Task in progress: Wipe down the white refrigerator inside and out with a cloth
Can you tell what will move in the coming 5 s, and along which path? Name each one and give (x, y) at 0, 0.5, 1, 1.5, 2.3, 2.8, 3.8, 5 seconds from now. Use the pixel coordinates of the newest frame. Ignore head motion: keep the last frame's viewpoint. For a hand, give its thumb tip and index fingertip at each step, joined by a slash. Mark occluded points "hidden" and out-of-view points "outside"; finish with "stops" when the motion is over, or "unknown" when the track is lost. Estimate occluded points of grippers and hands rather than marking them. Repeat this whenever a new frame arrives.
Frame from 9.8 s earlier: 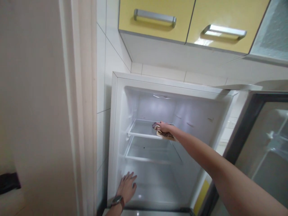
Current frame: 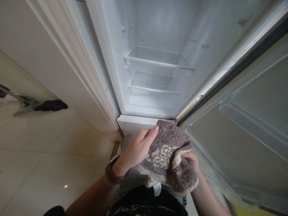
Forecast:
brown and cream patterned cloth: (167, 157) (166, 150) (165, 145) (155, 144) (158, 137) (160, 133) (182, 116) (157, 142)
left hand: (156, 127)/(153, 140) (146, 121)/(148, 129) (163, 151)/(162, 135) (160, 143)/(156, 132) (138, 124)/(138, 121) (131, 122)/(128, 122) (143, 138)/(145, 121) (145, 131)/(151, 136)

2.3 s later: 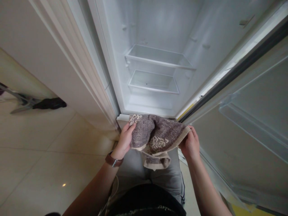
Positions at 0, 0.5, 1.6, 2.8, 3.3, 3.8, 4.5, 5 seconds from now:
brown and cream patterned cloth: (158, 137) (159, 133) (182, 115) (157, 142) (157, 134) (156, 127) (148, 115) (156, 109)
left hand: (138, 123)/(138, 121) (130, 121)/(127, 121) (142, 137)/(144, 121) (145, 131)/(151, 135) (133, 123)/(133, 123) (134, 112)/(131, 108) (118, 105)/(119, 100) (137, 101)/(132, 100)
right hand: (185, 129)/(185, 131) (195, 123)/(196, 123) (224, 46)/(223, 63) (175, 128)/(175, 130) (191, 122)/(191, 125) (193, 119)/(196, 115) (180, 105)/(181, 99) (187, 86)/(187, 85)

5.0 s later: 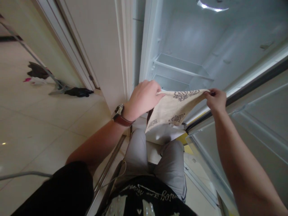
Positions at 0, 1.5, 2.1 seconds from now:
brown and cream patterned cloth: (173, 107) (162, 145) (160, 135)
left hand: (164, 95)/(161, 94) (139, 124)/(144, 125) (143, 127)/(140, 120)
right hand: (204, 93)/(204, 92) (190, 129)/(179, 132) (180, 135)/(186, 129)

